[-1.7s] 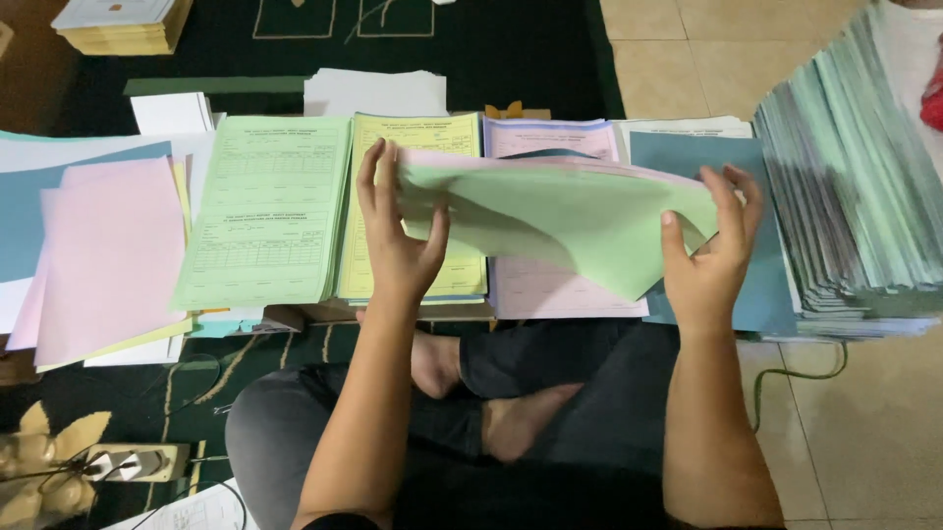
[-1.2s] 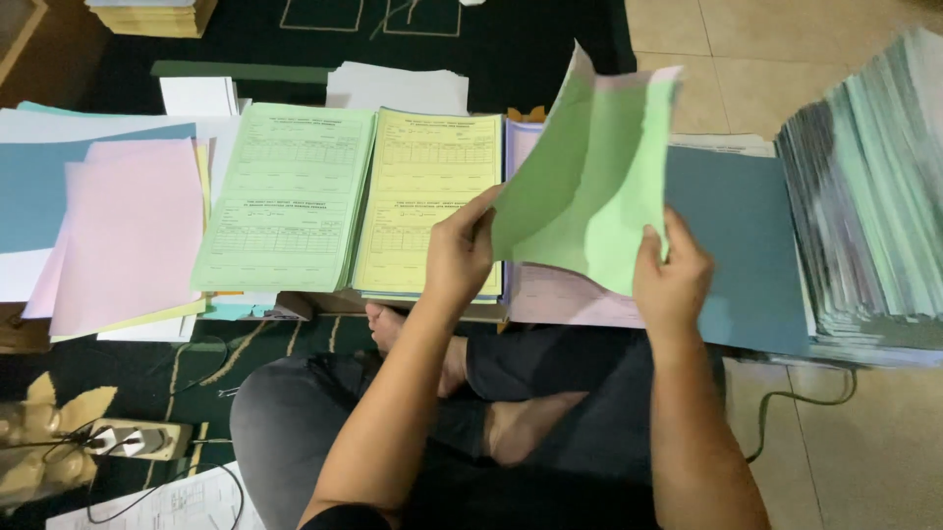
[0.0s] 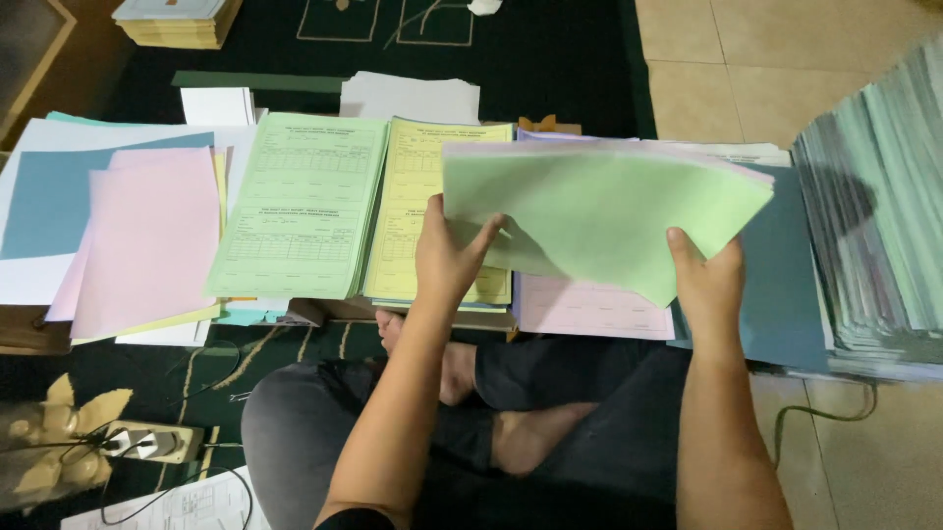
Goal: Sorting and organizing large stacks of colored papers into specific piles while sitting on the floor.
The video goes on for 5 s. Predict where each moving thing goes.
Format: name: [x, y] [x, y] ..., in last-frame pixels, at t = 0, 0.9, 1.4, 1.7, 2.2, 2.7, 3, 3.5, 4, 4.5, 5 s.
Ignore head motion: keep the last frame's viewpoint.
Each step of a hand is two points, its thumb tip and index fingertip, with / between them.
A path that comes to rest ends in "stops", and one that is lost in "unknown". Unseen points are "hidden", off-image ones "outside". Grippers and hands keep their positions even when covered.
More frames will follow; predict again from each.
bundle of colored papers with blue cover: [604, 213] [597, 202] [596, 215] [602, 218] [612, 182] [568, 287] [599, 248] [608, 323] [883, 333] outside outside
left hand: [494, 221]/[464, 199] [487, 232]/[485, 223] [483, 231]/[457, 174] [473, 213]/[473, 169] [463, 208]/[474, 197] [451, 255]/[474, 246] [456, 258]/[395, 190] [501, 310]/[505, 289] [840, 117]/[839, 130] outside outside
right hand: [667, 231]/[695, 229] [641, 238]/[672, 230] [682, 253]/[714, 215] [714, 239]/[776, 185] [696, 242]/[707, 207] [677, 302]/[668, 283] [699, 305]/[766, 240] [711, 390]/[722, 387] outside/[940, 463] outside outside

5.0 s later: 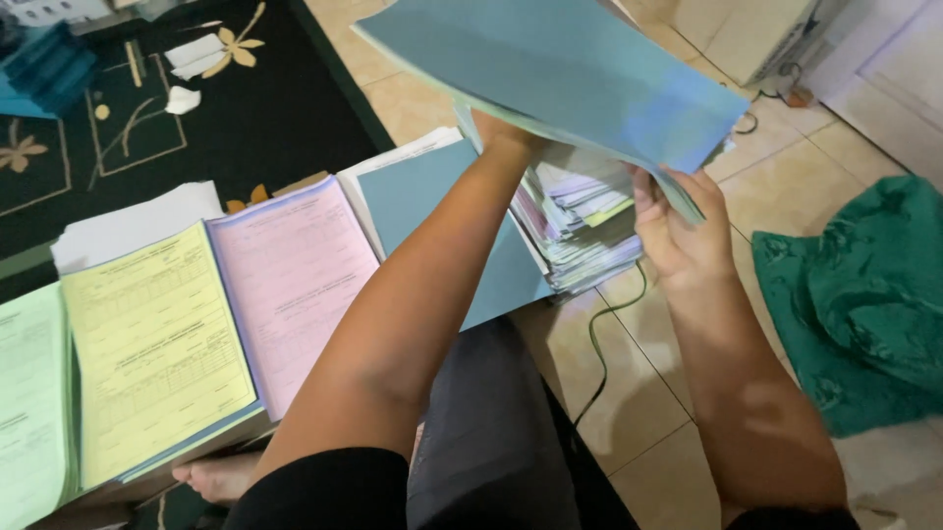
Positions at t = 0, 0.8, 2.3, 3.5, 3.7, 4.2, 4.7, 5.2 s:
bundle of colored papers with blue cover: [560, 74] [664, 98] [573, 87] [462, 118] [374, 162] [292, 261] stops
red toy fire truck: [531, 30] [531, 31] [357, 266] [357, 266] [357, 266] [357, 266] [366, 265] [403, 190]
left hand: [553, 72]/[511, 29] [554, 61]/[510, 11] [558, 221]/[542, 171] [288, 480]/[295, 470] [291, 483]/[299, 472] [291, 487]/[299, 475] [294, 483]/[304, 472] [291, 478]/[293, 471]
right hand: [668, 166]/[670, 153] [746, 137]/[696, 123] [674, 142]/[688, 130] [711, 102]/[732, 77] [545, 129]/[574, 77] [480, 165]/[499, 125] [346, 325]/[368, 275] [402, 268]/[419, 207]

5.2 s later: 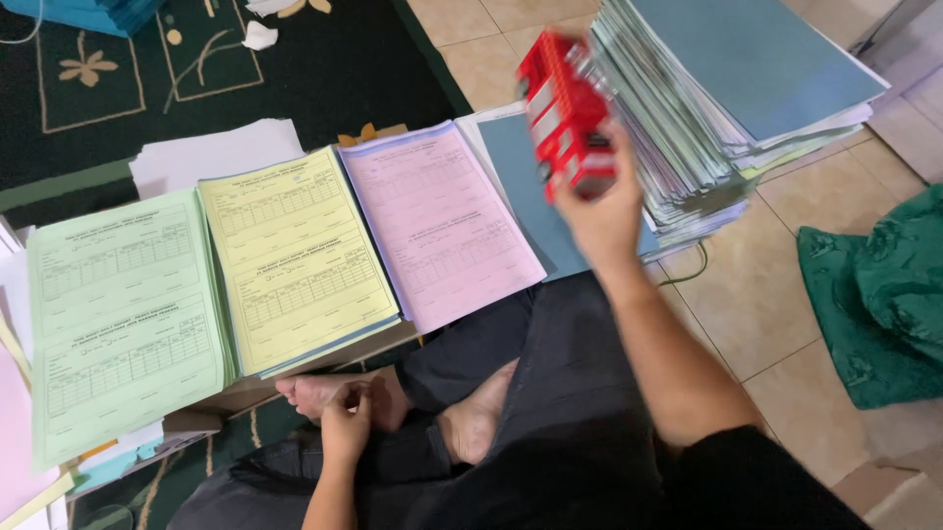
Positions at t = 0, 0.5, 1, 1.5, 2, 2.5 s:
red toy fire truck: [567, 115] [680, 22] [703, 18] [701, 29] hidden hidden
single blue paper sheet: [538, 206] [538, 206] [538, 206] [538, 206] [538, 206] [550, 159]
left hand: [368, 395]/[366, 391] [366, 400]/[366, 394] [365, 402]/[367, 397] [368, 408]/[371, 402] [368, 417]/[369, 412] [553, 297]/[551, 273]
right hand: [559, 184]/[603, 124] [667, 10]/outside [698, 5]/outside [681, 33]/[723, 6] [583, 298]/[571, 237] [594, 235]/[607, 244]

